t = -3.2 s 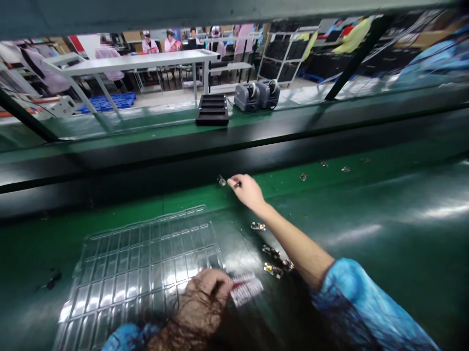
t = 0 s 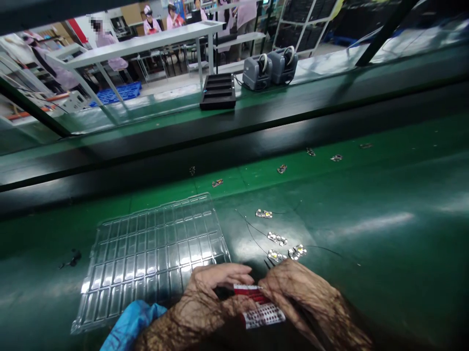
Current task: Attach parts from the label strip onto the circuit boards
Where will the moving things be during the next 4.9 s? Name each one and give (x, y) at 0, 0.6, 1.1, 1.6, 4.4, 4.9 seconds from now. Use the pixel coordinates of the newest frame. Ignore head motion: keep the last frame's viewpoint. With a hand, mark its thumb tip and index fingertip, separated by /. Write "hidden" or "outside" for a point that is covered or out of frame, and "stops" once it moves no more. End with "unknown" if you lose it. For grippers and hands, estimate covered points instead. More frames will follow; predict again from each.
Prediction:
red and white label strip: (259, 307) (233, 275) hidden hidden (251, 326) (251, 325)
black tweezers: (270, 265) (271, 275) (209, 186) (259, 216) outside (291, 333)
small circuit board with wire: (217, 182) (217, 182) (202, 186) (237, 210) (250, 278) (250, 278)
left hand: (253, 304)/(254, 270) (229, 263)/(229, 264) unknown
right hand: (268, 290)/(255, 295) (236, 264)/(230, 261) (206, 188)/(204, 183) (236, 216)/(237, 212) outside unknown

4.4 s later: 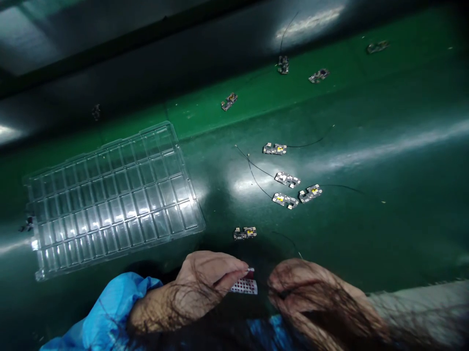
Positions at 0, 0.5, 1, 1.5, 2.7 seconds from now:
red and white label strip: (244, 283) (245, 283) (244, 283) (243, 268) (246, 267)
black tweezers: (282, 296) (287, 279) (292, 264) (297, 249) (289, 250)
left hand: (248, 273)/(249, 272) (244, 275)/(246, 273) (247, 274)/(246, 270) (242, 260)/(242, 256) (241, 263)/(242, 257)

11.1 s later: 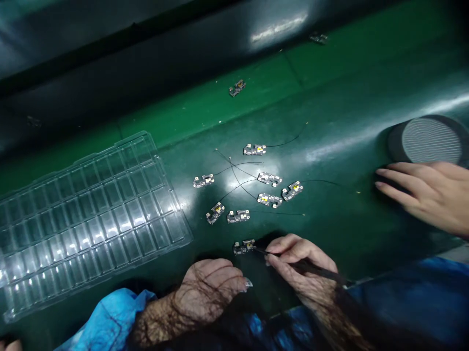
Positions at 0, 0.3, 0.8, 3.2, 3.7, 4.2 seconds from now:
red and white label strip: (247, 284) (242, 282) (242, 281) (238, 284) (238, 284) (240, 275)
black tweezers: (302, 266) (297, 269) (295, 270) (294, 302) (298, 280) (302, 258)
left hand: (239, 287)/(249, 284) (242, 278)/(248, 271) (239, 276)/(243, 270) (238, 271)/(240, 273) (239, 274)/(239, 274) (239, 265)/(239, 267)
right hand: (276, 253)/(274, 257) (261, 256)/(264, 267) (261, 256)/(272, 267) (263, 293)/(271, 306) unknown

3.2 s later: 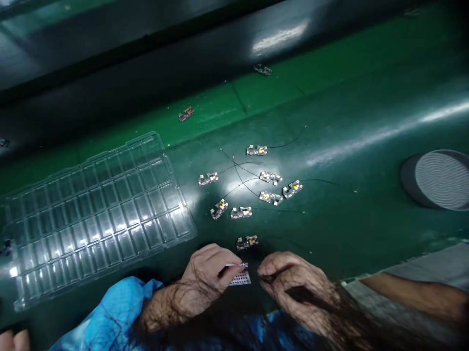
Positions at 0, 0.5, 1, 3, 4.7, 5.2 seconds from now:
black tweezers: (295, 292) (298, 270) (302, 249) (289, 223) hidden (259, 227)
small circuit board with wire: (247, 242) (247, 242) (248, 241) (242, 227) (242, 227) (228, 229)

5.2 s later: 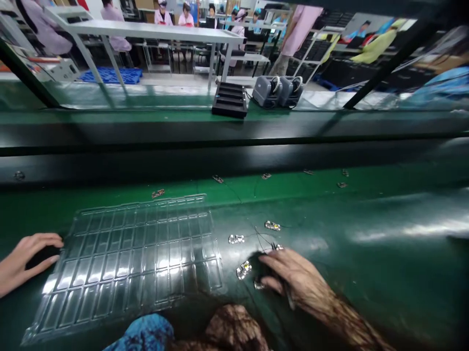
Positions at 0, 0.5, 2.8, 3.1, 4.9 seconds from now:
red and white label strip: hidden hidden hidden (262, 342) (264, 332)
black tweezers: (287, 291) hidden (272, 250) (311, 296) (315, 349)
small circuit board with wire: (262, 284) (245, 192) (222, 164) stops
left hand: (50, 258)/(58, 246) (16, 269)/(28, 266) unknown
right hand: (261, 267)/(257, 253) (249, 196)/(251, 204) (256, 227)/(249, 230) (298, 292)/(286, 287) (285, 346)/outside

